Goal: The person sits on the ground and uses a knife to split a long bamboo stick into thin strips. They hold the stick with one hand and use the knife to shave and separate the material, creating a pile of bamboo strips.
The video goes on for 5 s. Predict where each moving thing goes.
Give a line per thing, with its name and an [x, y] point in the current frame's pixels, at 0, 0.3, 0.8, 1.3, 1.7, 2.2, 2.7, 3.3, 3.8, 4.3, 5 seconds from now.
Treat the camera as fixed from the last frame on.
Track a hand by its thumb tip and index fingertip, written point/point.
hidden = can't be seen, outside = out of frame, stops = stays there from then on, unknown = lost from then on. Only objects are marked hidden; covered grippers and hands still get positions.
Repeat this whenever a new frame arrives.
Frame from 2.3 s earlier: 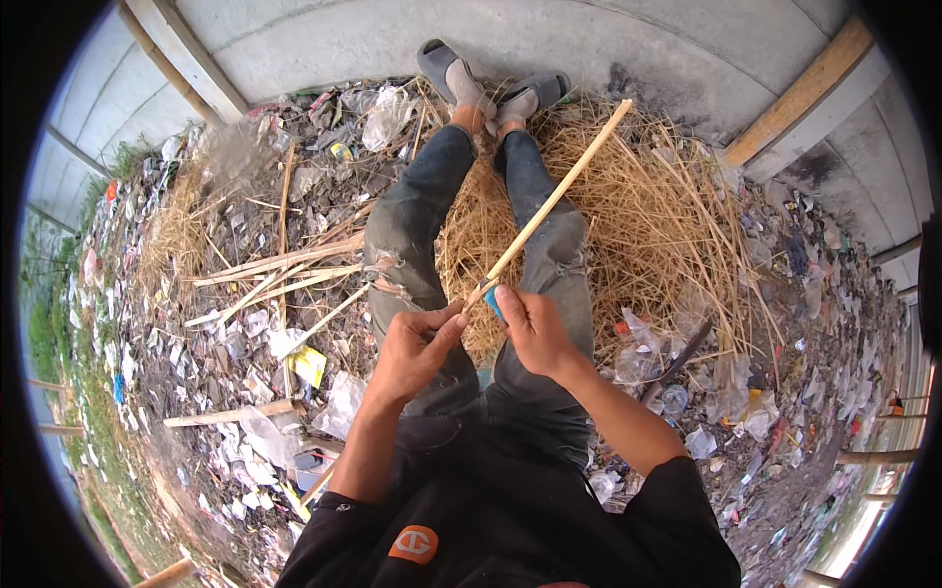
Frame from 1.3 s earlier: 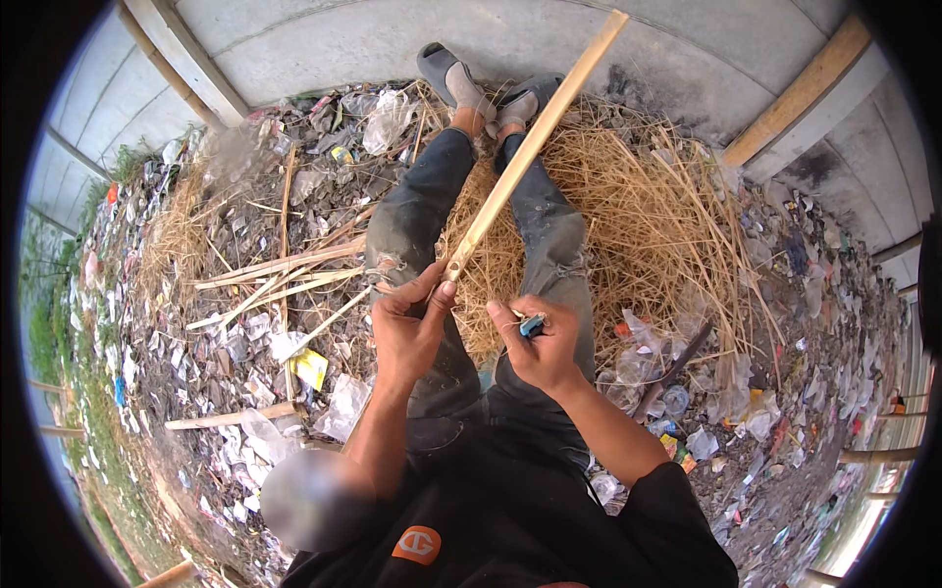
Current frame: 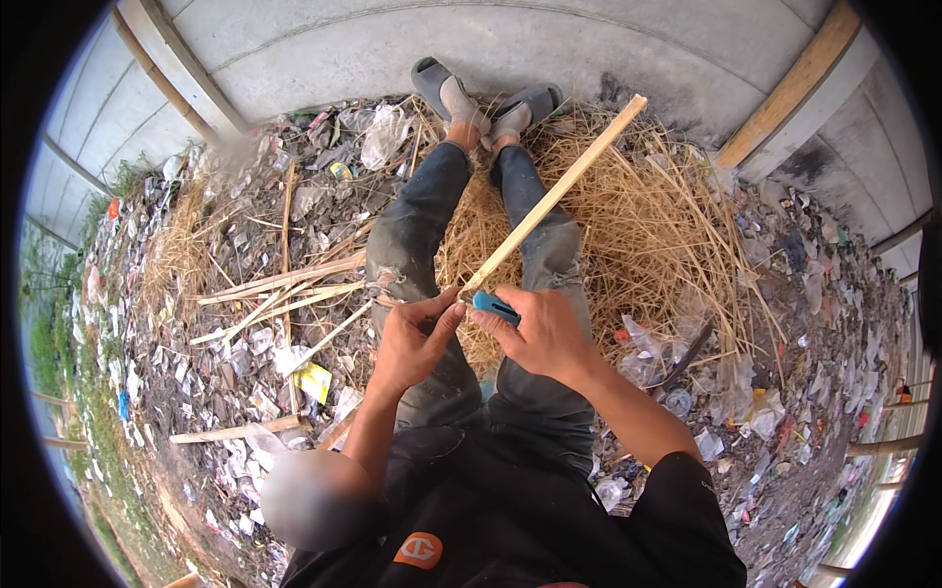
long bamboo strip: [515, 240] [501, 240] [497, 255] [505, 308] [490, 275] [489, 263] [497, 282] [478, 261] [490, 273] [487, 276] [473, 311]
blue utility knife: [495, 306] [499, 278] [546, 254] [627, 200] [572, 243] [473, 316] [587, 202] [514, 240] [560, 206] [539, 215] [563, 211]
left hand: [460, 308]/[450, 295] [455, 316]/[443, 304] [448, 332]/[436, 317] [440, 381]/[432, 362] [425, 360]/[418, 340] [430, 345]/[425, 323] [439, 362]/[431, 343] [432, 343]/[424, 326] [438, 353]/[428, 336] [433, 351]/[439, 367] [403, 388]/[394, 376]
right hand: [479, 314]/[504, 314] [485, 286]/[510, 288] [542, 257]/[548, 279] [625, 192]/[625, 231] [629, 194]/[626, 232] [461, 324]/[488, 325] [583, 204]/[583, 231] [513, 239]/[526, 255] [553, 209]/[558, 221] [522, 230]/[535, 251] [634, 179]/[628, 213]

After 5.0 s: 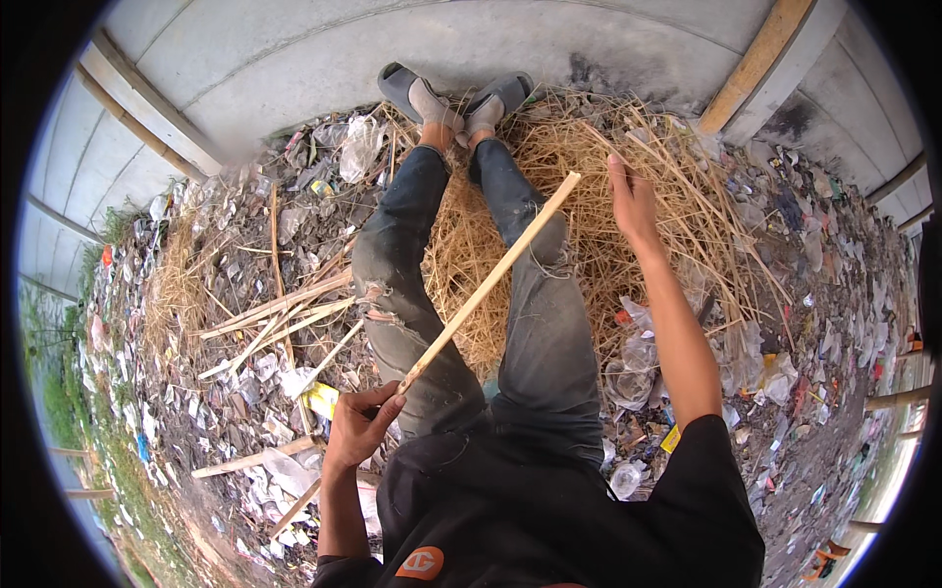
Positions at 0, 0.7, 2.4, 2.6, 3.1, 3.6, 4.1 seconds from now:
long bamboo strip: [464, 313] [457, 295] [394, 209] [133, 283] [266, 282] [314, 295] [411, 295]
blue utility knife: [541, 200] [566, 193] [505, 274] [517, 284] [571, 292] [723, 318] [490, 257]
left hand: [403, 398]/[394, 386] [396, 388]/[384, 367] [381, 265]/[392, 274] [142, 291]/[169, 290] [232, 314]/[240, 290] [296, 311]/[307, 285] [383, 319]/[394, 286]
right hand: [612, 157]/[612, 193] [536, 199]/[547, 224] [502, 289]/[509, 275] [503, 298]/[514, 297] unknown

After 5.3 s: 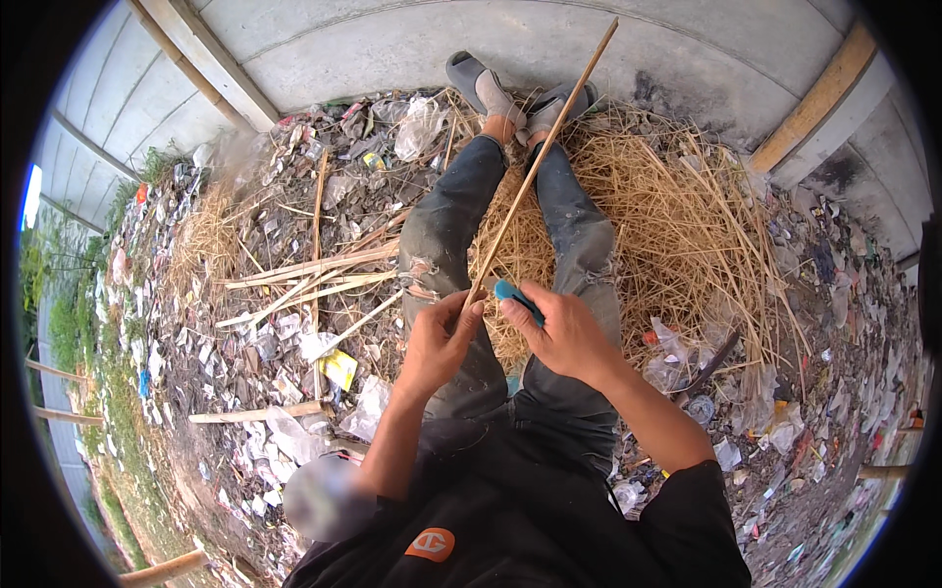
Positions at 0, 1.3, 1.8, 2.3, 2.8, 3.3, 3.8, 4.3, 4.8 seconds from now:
long bamboo strip: [503, 231] [516, 235] [520, 258] [522, 272] [544, 250] [549, 240] [527, 266] [199, 237] [364, 206]
blue utility knife: [515, 298] [573, 241] [557, 231] [684, 192] [600, 213] [543, 277] [565, 241] [705, 190] [576, 189]
left hand: [480, 306]/[481, 297] [480, 302]/[472, 308] [481, 329]/[474, 334] [472, 351]/[462, 357] [504, 323]/[486, 329] [504, 305]/[493, 308] [481, 332]/[471, 335] [222, 250]/[243, 255] [306, 252]/[321, 228]
right hand: [508, 305]/[526, 309] [564, 242]/[585, 268] [543, 248]/[571, 264] [674, 195]/[676, 228] [575, 218]/[575, 237] [531, 281]/[557, 298] [562, 235]/[588, 258] [700, 194]/[703, 232] [539, 193]/[533, 194]

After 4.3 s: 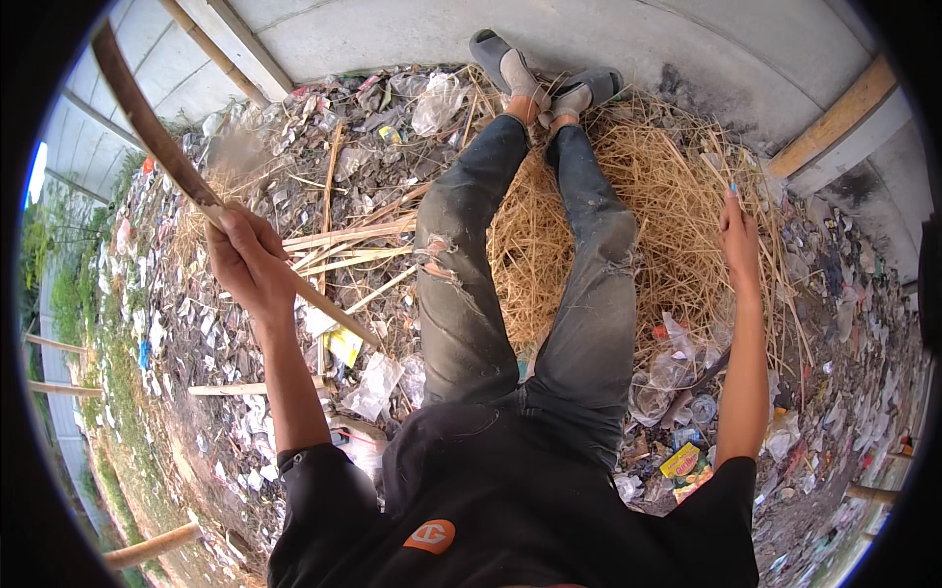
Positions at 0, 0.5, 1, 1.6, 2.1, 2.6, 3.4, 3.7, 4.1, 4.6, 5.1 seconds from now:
long bamboo strip: [209, 203] [389, 177] [480, 209] [546, 224] [527, 235] [536, 236] [525, 293] [512, 279] [505, 286] [504, 278] [473, 261]
blue utility knife: [733, 193] [614, 178] [601, 172] [616, 192] [572, 225] [537, 264] [638, 203] [548, 266] [548, 264] [555, 251] [718, 196]
left hand: [234, 218]/[256, 224] [325, 223]/[341, 198] [406, 235]/[425, 217] [511, 282]/[505, 252] [502, 269]/[492, 282] [501, 277]/[489, 286] [491, 325]/[479, 329] [488, 311]/[475, 318] [473, 321]/[461, 329] [475, 315]/[462, 322] [423, 333]/[411, 344]
right hand: [728, 195]/[726, 234] [577, 178]/[568, 178] [540, 177]/[543, 181] [589, 179]/[574, 190] [556, 223]/[569, 248] [526, 269]/[554, 286] [625, 207]/[641, 245] [542, 272]/[562, 275] [552, 256]/[572, 268] [553, 247]/[580, 268] [706, 182]/[709, 224]

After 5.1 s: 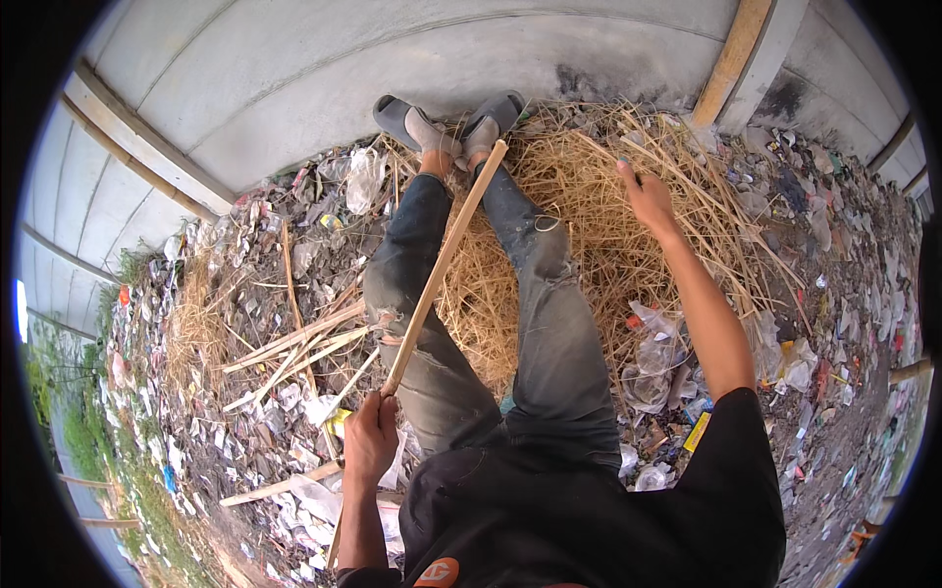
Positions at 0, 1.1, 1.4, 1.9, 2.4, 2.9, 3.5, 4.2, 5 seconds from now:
long bamboo strip: [417, 323] [453, 312] [445, 306] [446, 332] [454, 321] [468, 305] [455, 302] [427, 296] [462, 360]
blue utility knife: [633, 173] [502, 235] [473, 309] [489, 267] [554, 225] [511, 237] [480, 294] [583, 191] [621, 189]
left hand: [393, 400]/[387, 412] [432, 366]/[438, 370] [432, 351]/[430, 349] [436, 376]/[433, 373] [441, 369]/[432, 359] [457, 356]/[447, 337] [431, 360]/[430, 341] [411, 370]/[414, 356] [411, 410]/[415, 399]
right hand: [616, 166]/[635, 204] [469, 251]/[495, 266] [459, 316]/[483, 318] [489, 269]/[519, 292] [540, 224]/[542, 255] [495, 241]/[504, 267] [466, 312]/[497, 316] [579, 195]/[597, 235] [610, 186]/[624, 226]

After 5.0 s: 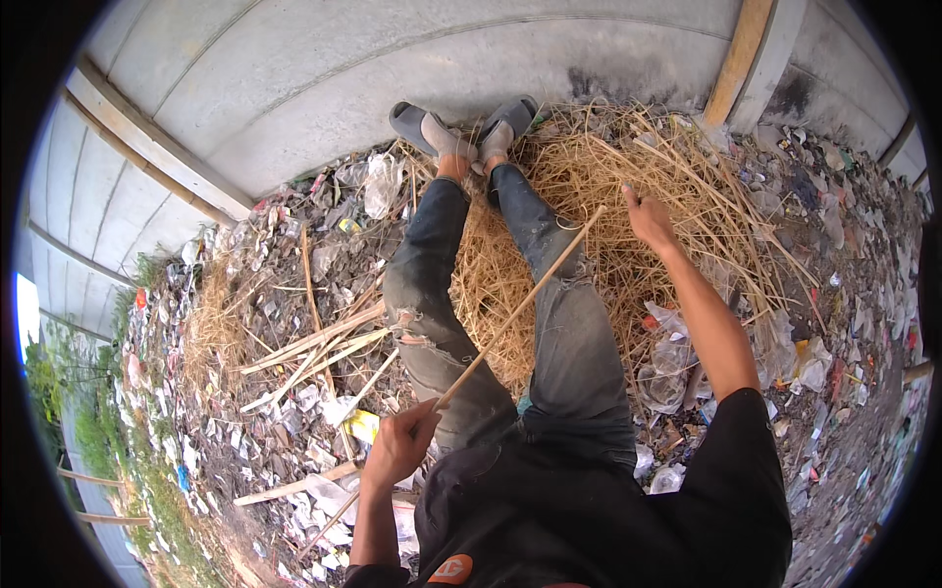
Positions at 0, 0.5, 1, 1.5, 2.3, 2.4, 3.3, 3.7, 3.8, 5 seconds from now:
long bamboo strip: [478, 359] [425, 256] [452, 259] [448, 263] [425, 256] [421, 259] [475, 254] [479, 285] [487, 324] [490, 319]
blue utility knife: [631, 191] [516, 253] [486, 288] [482, 303] [488, 297] [487, 297] [480, 305] [511, 239] [578, 185] [540, 216]
left hand: [428, 407]/[432, 397] [437, 298]/[434, 314] [459, 304]/[463, 322] [457, 302]/[459, 312] [429, 304]/[429, 313] [430, 304]/[428, 312] [458, 321]/[454, 318] [461, 345]/[458, 350] [459, 374]/[458, 380] [465, 386]/[472, 396]
right hand: [620, 188]/[635, 227] [507, 261]/[537, 264] [480, 299]/[507, 294] [479, 314]/[505, 307] [480, 306]/[510, 307] [481, 306]/[510, 307] [469, 316]/[496, 311] [511, 245]/[539, 264] [557, 193]/[581, 230] [519, 220]/[538, 245]

